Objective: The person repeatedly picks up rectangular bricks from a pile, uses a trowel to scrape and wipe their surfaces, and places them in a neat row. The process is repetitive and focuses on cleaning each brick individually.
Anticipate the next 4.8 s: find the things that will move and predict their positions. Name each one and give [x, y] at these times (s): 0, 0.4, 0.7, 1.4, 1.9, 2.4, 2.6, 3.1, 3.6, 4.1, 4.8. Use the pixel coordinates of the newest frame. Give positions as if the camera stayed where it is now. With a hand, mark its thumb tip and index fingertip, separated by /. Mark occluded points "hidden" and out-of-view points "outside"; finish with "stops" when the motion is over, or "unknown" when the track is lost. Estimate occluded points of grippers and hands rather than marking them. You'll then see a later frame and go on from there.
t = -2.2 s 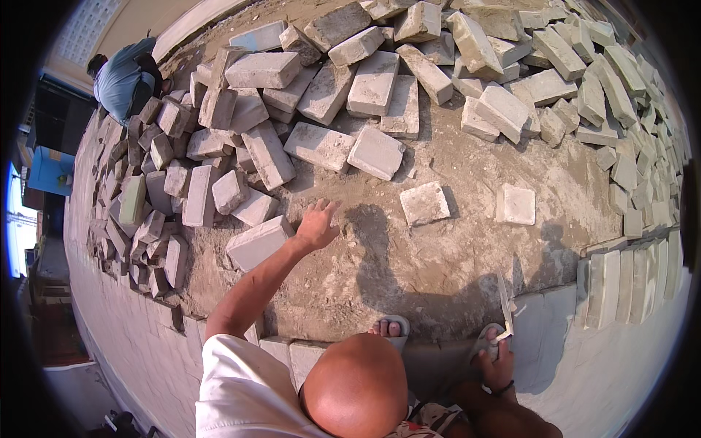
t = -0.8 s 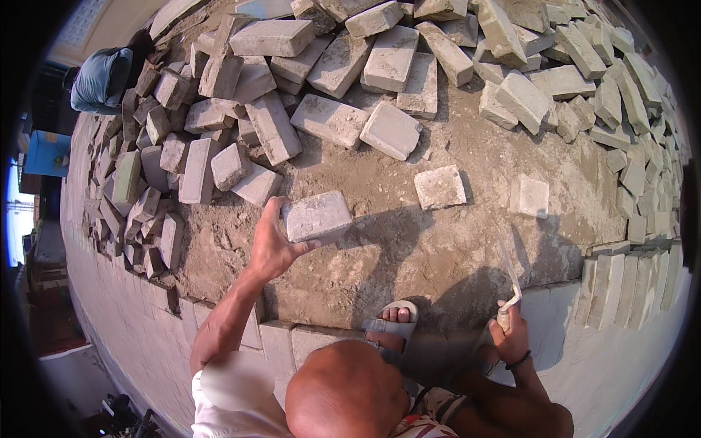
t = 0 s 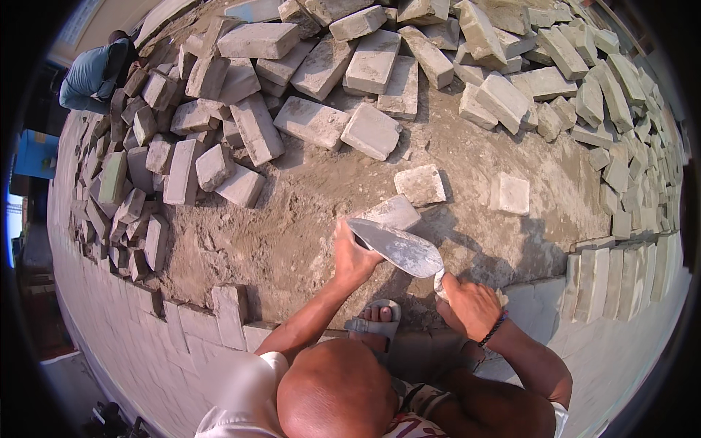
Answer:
metal trowel with wooden handle: [407, 251] [407, 248] [398, 258] [403, 252] [415, 234] [424, 224] [414, 231] [404, 241] [418, 231] [415, 247] [405, 246]
grey rectangular paving brick: [389, 217] [394, 215] [392, 217] [401, 211] [404, 195] [402, 204] [405, 198] [399, 207] [386, 233] [372, 251] [380, 248]
left hand: [393, 246]/[362, 217] [400, 247]/[369, 215] [398, 246]/[371, 214] [403, 240]/[378, 209] [407, 221]/[380, 196] [408, 231]/[379, 208] [411, 225]/[385, 202] [402, 242]/[375, 214] [376, 262]/[358, 228] [357, 279]/[338, 249] [366, 271]/[342, 229]
right hand: [444, 304]/[451, 286] [448, 299]/[456, 281] [440, 314]/[446, 297] [440, 311]/[450, 294] [453, 289]/[461, 274] [456, 286]/[466, 266] [456, 286]/[464, 267] [447, 296]/[458, 277] [438, 296]/[444, 278] [438, 295]/[445, 284] [423, 299]/[428, 296]

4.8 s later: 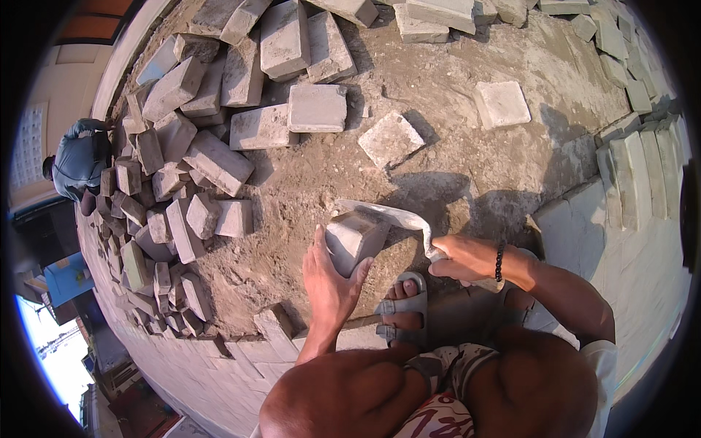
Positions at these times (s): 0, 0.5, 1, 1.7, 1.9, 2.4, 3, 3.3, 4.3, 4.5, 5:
metal trowel with wooden handle: [396, 216] [416, 213] [406, 214] [406, 211] [372, 249] [366, 298] [389, 223] [409, 211] [396, 224] [397, 214] [402, 295]
grey rectangular paving brick: [355, 240] [354, 251] [355, 258] [356, 260] [351, 262] [352, 253] [350, 268] [339, 277] [345, 265] [338, 257] [340, 245]
left hand: [364, 260]/[319, 229] [359, 284]/[314, 259] [359, 295]/[318, 275] [362, 297]/[318, 279] [363, 295]/[319, 277] [360, 301]/[319, 278] [352, 304]/[307, 289] [334, 315]/[312, 293] [351, 286]/[323, 263] [346, 274]/[317, 250] [305, 249]/[333, 230]
right hand: [435, 269]/[443, 259] [441, 258]/[448, 248] [436, 267]/[444, 253] [437, 260]/[445, 247] [430, 296]/[434, 274] [427, 322]/[429, 300] [426, 273]/[434, 260] [439, 255]/[445, 242] [426, 280]/[431, 266] [436, 263]/[444, 248] [443, 298]/[441, 279]

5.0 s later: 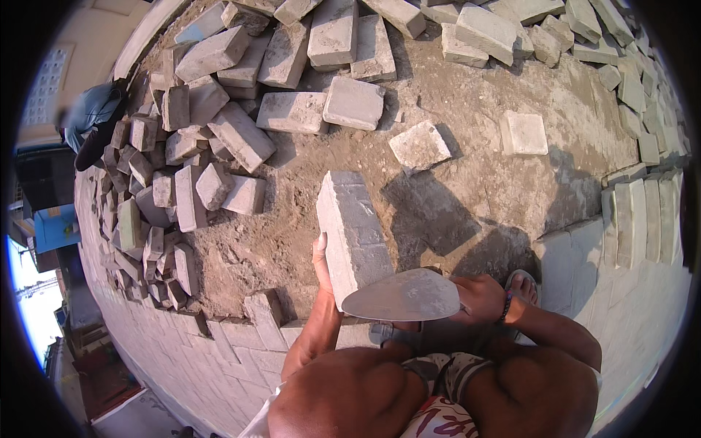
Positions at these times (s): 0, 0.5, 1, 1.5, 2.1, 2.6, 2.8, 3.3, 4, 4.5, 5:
metal trowel with wooden handle: [407, 296] [412, 277] [393, 280] [400, 242] [408, 271] [426, 182] [425, 210] [415, 239] [462, 162] [411, 179] [414, 229]
grey rectangular paving brick: [354, 238] [369, 241] [365, 237] [372, 252] [369, 244] [377, 253] [372, 248] [369, 243] [404, 245] [389, 252] [373, 244]
left hand: [320, 235]/[348, 223] [338, 241]/[364, 226] [333, 238]/[359, 226] [340, 242]/[363, 233] [339, 241]/[365, 229] [347, 247]/[379, 233] [340, 242]/[368, 228] [337, 235]/[362, 222] [374, 228]/[389, 224] [366, 231]/[388, 217] [327, 226]/[370, 210]
right hand: [447, 303]/[447, 285] [460, 292]/[455, 271] [445, 285]/[444, 267] [444, 278]/[446, 260] [455, 294]/[450, 275] [455, 232]/[459, 219] [461, 260]/[462, 245] [453, 276]/[451, 259] [438, 239]/[438, 216] [423, 259]/[420, 236] [454, 254]/[458, 240]

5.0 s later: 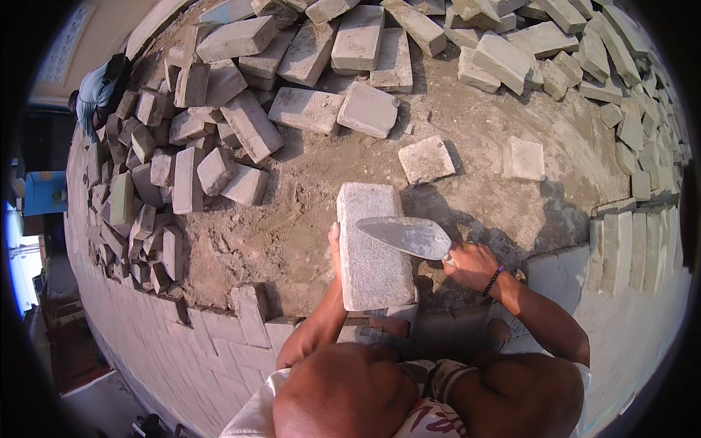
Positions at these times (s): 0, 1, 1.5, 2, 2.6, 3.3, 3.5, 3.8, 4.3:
metal trowel with wooden handle: [414, 237] [520, 304] [517, 324] [519, 300] [492, 273] [511, 267] [505, 270] [503, 266] [460, 221]
grey rectangular paving brick: [373, 246] [529, 248] [652, 243] [616, 249] stops
grey rectangular paving brick: [306, 109] [306, 109] [306, 109] [306, 109] [306, 109] [304, 107] [307, 109] [304, 120] [360, 220]
left hand: [331, 224]/[373, 214] [480, 256]/[537, 210] [627, 267]/[646, 283] [443, 267]/[441, 257] [318, 159]/[304, 144] [327, 138]/[345, 94] [317, 139]/[337, 95] [318, 138]/[282, 85] [366, 254]/[331, 200]
right hand: [449, 264]/[454, 252] [505, 342]/[510, 341] [498, 360]/[502, 359] [502, 342]/[510, 338] [488, 323]/[499, 303] [495, 325]/[509, 299] [497, 324]/[510, 298] [492, 322]/[504, 300] [462, 290]/[467, 274]

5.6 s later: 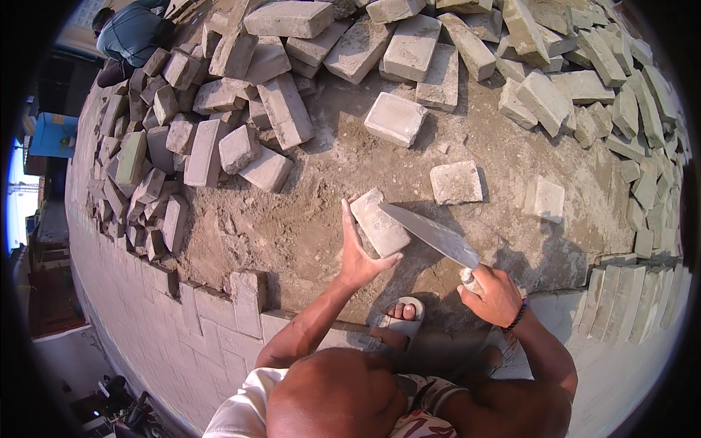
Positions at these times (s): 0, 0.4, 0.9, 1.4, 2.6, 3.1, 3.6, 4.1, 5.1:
metal trowel with wooden handle: [440, 239] [427, 179] [412, 196] [406, 216] [471, 211] [433, 222] [397, 259] [418, 227] [392, 249]
grey rectangular paving brick: [379, 222] [381, 221] [377, 228] [382, 240] [387, 222] [379, 230] [382, 229] [381, 232] [373, 247]
left hand: [403, 258]/[340, 201] [403, 253]/[352, 199] [404, 260]/[352, 203] [383, 261]/[357, 204] [373, 251]/[362, 207] [373, 260]/[344, 233] [376, 261]/[347, 231] [372, 263]/[345, 229] [353, 280]/[340, 253]
right hand: [461, 291]/[465, 274] [477, 225]/[479, 208] [473, 232]/[473, 212] [469, 239]/[471, 218] [465, 284]/[472, 271] [445, 277]/[450, 263] [429, 303]/[435, 292] [433, 288]/[440, 276] [423, 292]/[429, 279]

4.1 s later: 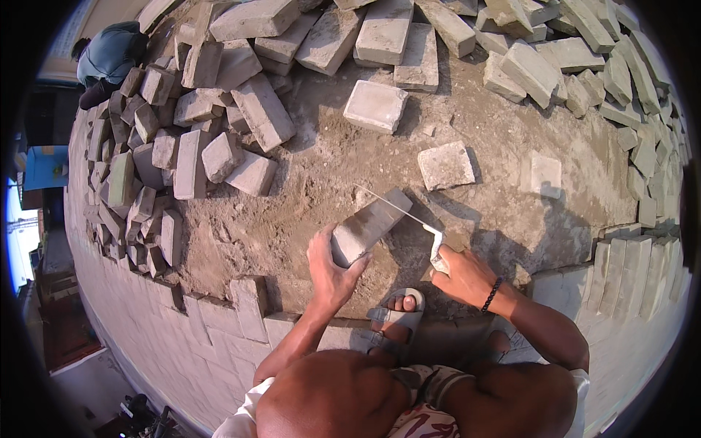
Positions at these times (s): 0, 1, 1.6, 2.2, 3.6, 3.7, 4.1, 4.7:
metal trowel with wooden handle: [411, 216] [387, 240] [414, 198] [383, 224] [369, 242] [369, 243] [384, 212] [433, 221]
grey rectangular paving brick: [370, 226] [362, 241] [342, 231] [344, 239] [345, 230] [346, 230] [339, 235] [357, 244]
left hand: [366, 257]/[335, 225] [350, 276]/[333, 250] [321, 251]/[299, 236] [323, 259]/[310, 248] [325, 249]/[309, 238] [325, 249]/[309, 238] [320, 252]/[308, 240] [340, 275]/[326, 236]
right hand: [431, 278]/[438, 264] [423, 282]/[428, 268] [433, 252]/[440, 241] [426, 265]/[428, 256] [433, 256]/[432, 241] [432, 254]/[431, 240] [436, 237]/[435, 226] [437, 279]/[441, 280]

